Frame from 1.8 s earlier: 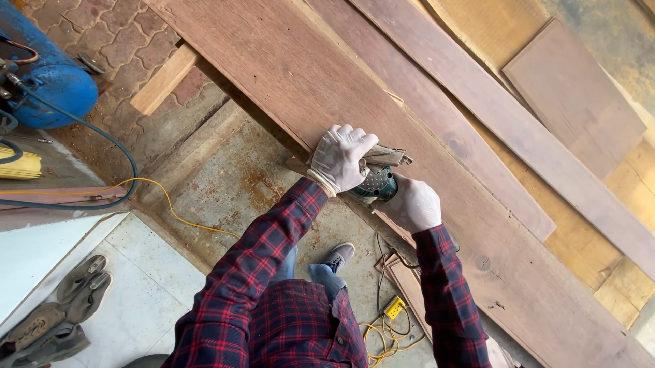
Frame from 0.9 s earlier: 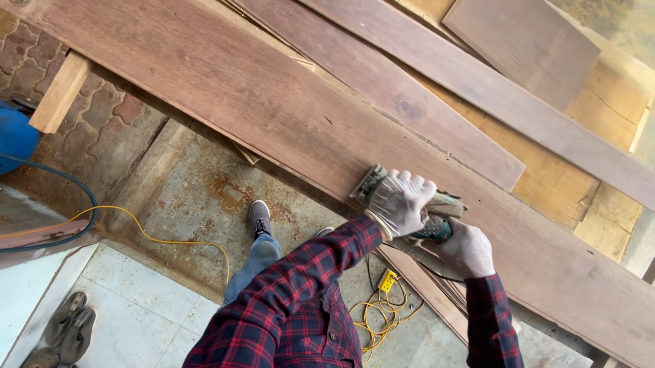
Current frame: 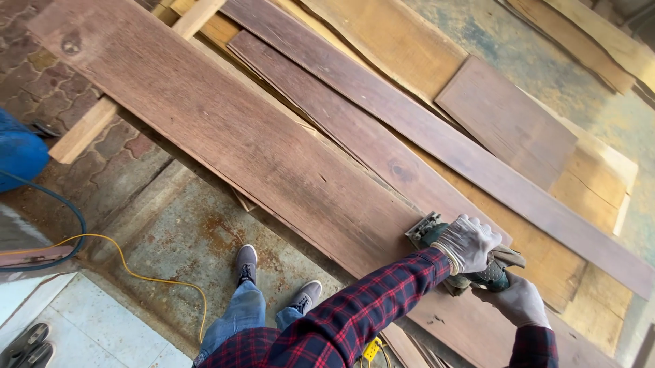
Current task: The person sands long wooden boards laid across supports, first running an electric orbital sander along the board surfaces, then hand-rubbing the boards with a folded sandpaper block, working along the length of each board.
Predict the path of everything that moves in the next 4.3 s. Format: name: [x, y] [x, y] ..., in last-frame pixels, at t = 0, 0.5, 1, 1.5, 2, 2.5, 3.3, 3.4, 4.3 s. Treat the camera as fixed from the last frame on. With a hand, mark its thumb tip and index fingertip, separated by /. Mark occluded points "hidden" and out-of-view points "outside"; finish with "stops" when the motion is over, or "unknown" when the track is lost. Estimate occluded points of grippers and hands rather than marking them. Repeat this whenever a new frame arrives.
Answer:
green electric orbital sander: [471, 264] [416, 220] [345, 164] [316, 138] [335, 149] [360, 171] [408, 211] [417, 216] [482, 267]
folded worn sandpaper piece: [504, 256] [442, 203] [360, 137] [328, 110] [348, 120] [377, 145] [429, 191] [439, 196] [518, 260]
left hand: [486, 249]/[489, 241] [427, 207]/[428, 193] [348, 144]/[344, 131] [310, 115]/[311, 102] [334, 126]/[332, 111] [361, 150]/[361, 136] [414, 196]/[415, 183] [422, 200]/[423, 188] [498, 253]/[500, 245]
right hand: [475, 290]/[488, 281] [426, 245]/[439, 226] [357, 186]/[371, 171] [319, 161]/[333, 143] [343, 171]/[356, 156] [366, 194]/[381, 178] [416, 237]/[429, 224] [422, 242]/[435, 230] [482, 300]/[496, 294]

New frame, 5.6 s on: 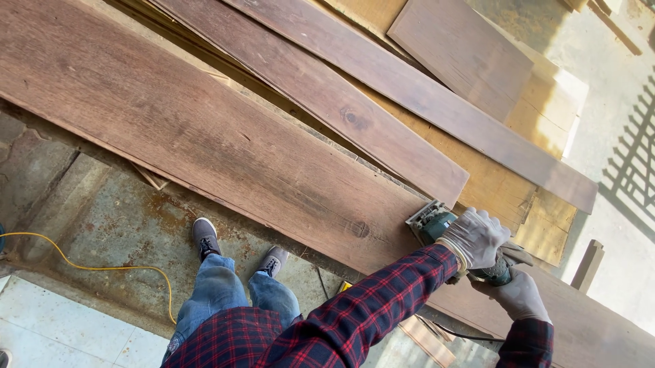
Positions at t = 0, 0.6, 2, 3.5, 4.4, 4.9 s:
green electric orbital sander: [477, 256] [441, 219] [292, 145] [339, 189] [390, 219] [387, 215]
folded worn sandpaper piece: [513, 251] [471, 211] [299, 112] [352, 165] [412, 202] [409, 198]
left hand: [495, 246]/[496, 237] [452, 206]/[453, 198] [289, 125]/[279, 110] [337, 177]/[332, 160] [396, 209]/[393, 194] [392, 201]/[390, 189]
right hand: [475, 285]/[488, 284] [447, 249]/[457, 240] [317, 169]/[327, 153] [354, 215]/[363, 193] [401, 244]/[415, 231] [398, 240]/[409, 225]

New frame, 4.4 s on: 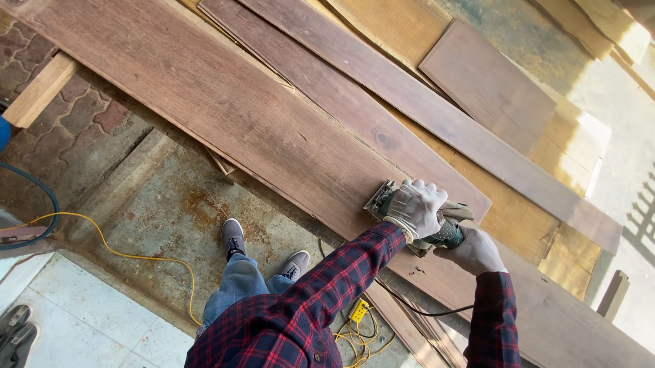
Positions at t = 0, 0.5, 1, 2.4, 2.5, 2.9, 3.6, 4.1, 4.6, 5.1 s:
green electric orbital sander: [430, 227] [427, 223] [442, 241] [465, 253] [461, 249] [449, 269] [467, 289] [446, 258] [402, 231] [344, 196]
folded worn sandpaper piece: [454, 211] [452, 207] [470, 230] [498, 243] [491, 240] [478, 258] [501, 286] [475, 251] [423, 216] [360, 174]
left hand: [438, 216]/[437, 202] [436, 209]/[435, 197] [452, 231]/[452, 219] [483, 237]/[482, 232] [473, 233]/[473, 228] [463, 262]/[457, 249] [482, 286]/[481, 271] [458, 252]/[458, 240] [408, 221]/[404, 207] [346, 180]/[342, 166]
right hand: [437, 253]/[450, 243] [435, 249]/[445, 236] [448, 269]/[462, 259] [470, 281]/[483, 269] [466, 277]/[478, 268] [459, 298]/[472, 287] [471, 319]/[484, 313] [454, 287]/[467, 273] [412, 256]/[423, 241] [357, 221]/[370, 201]

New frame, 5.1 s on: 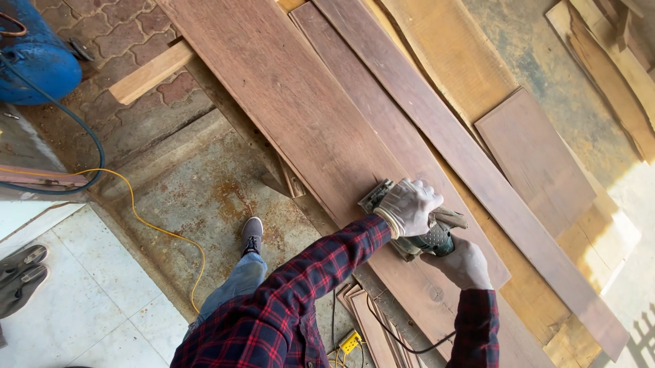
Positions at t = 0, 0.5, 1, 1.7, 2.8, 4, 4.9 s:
green electric orbital sander: [420, 231] [371, 182] [342, 175] [415, 228] [503, 355] outside outside
folded worn sandpaper piece: [448, 218] [402, 161] [372, 151] [439, 208] [530, 359] outside outside
left hand: [431, 219]/[432, 205] [390, 167]/[386, 150] [360, 155]/[356, 140] [425, 212]/[424, 197] [510, 349]/[513, 339] [566, 357]/[571, 348] outside
right hand: [424, 257]/[437, 243] [385, 211]/[398, 200] [357, 202]/[372, 187] [415, 252]/[428, 239] outside outside outside

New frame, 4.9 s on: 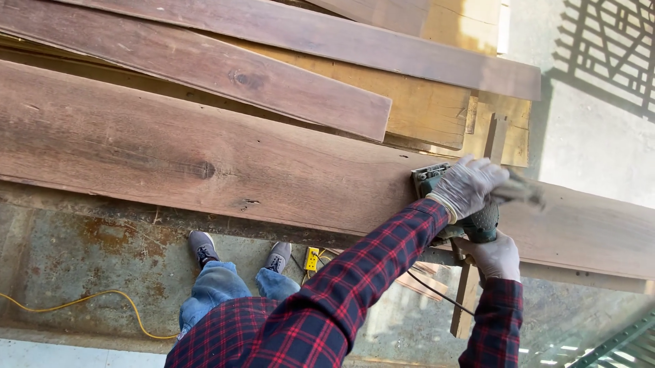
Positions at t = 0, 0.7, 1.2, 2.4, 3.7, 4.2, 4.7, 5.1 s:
folded worn sandpaper piece: [514, 189] [333, 214] [275, 226] [218, 231] [189, 174] [199, 175] [210, 168] [211, 167]
small folded sandpaper piece: hidden hidden hidden [273, 228] [334, 198] [341, 171] [345, 163] [407, 215]
left hand: [499, 189]/[500, 176] [324, 214]/[334, 212] [270, 242]/[285, 235] [205, 234]/[214, 230] [190, 195]/[181, 160] [195, 201]/[209, 167] [205, 195]/[220, 161] [206, 195]/[221, 159]
right hand: [456, 244]/[472, 246] [351, 238]/[355, 223] [267, 257]/[278, 222] [276, 228]/[273, 211] [316, 210]/[304, 201] [276, 181]/[265, 168] [323, 178]/[317, 160] [373, 205]/[371, 193]

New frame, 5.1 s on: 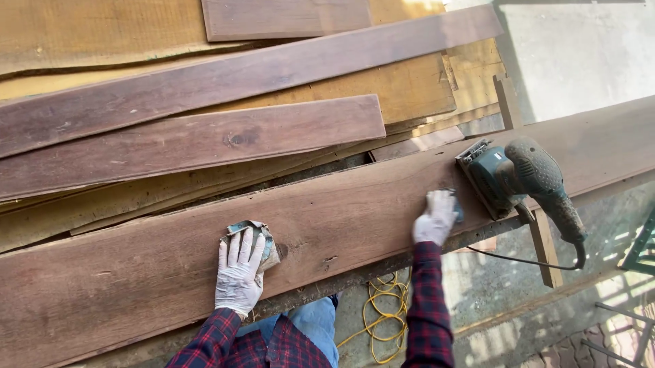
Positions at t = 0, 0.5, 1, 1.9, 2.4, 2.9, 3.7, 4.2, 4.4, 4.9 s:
folded worn sandpaper piece: [255, 245] [255, 243] [251, 246] [219, 258] [155, 288] [111, 297] [92, 301] [121, 280] [234, 254] [249, 250]
small folded sandpaper piece: [449, 208] [463, 213] [463, 220] [319, 254] [296, 235] [359, 204] [204, 241] [267, 241] [340, 228] [376, 249]
left hand: [262, 271]/[262, 234] [262, 272]/[262, 233] [260, 273]/[261, 235] [242, 276]/[231, 251] [184, 294]/[151, 276] [142, 300]/[104, 284] [127, 308]/[87, 290] [151, 295]/[125, 269] [246, 276]/[231, 244] [263, 269]/[254, 237]
right hand: [414, 210]/[407, 201] [430, 224]/[426, 206] [438, 233]/[436, 218] [338, 274]/[314, 260] [308, 262]/[281, 254] [342, 207]/[337, 216] [220, 264]/[187, 252] [264, 272]/[247, 259] [339, 252]/[323, 235] [375, 272]/[361, 256]

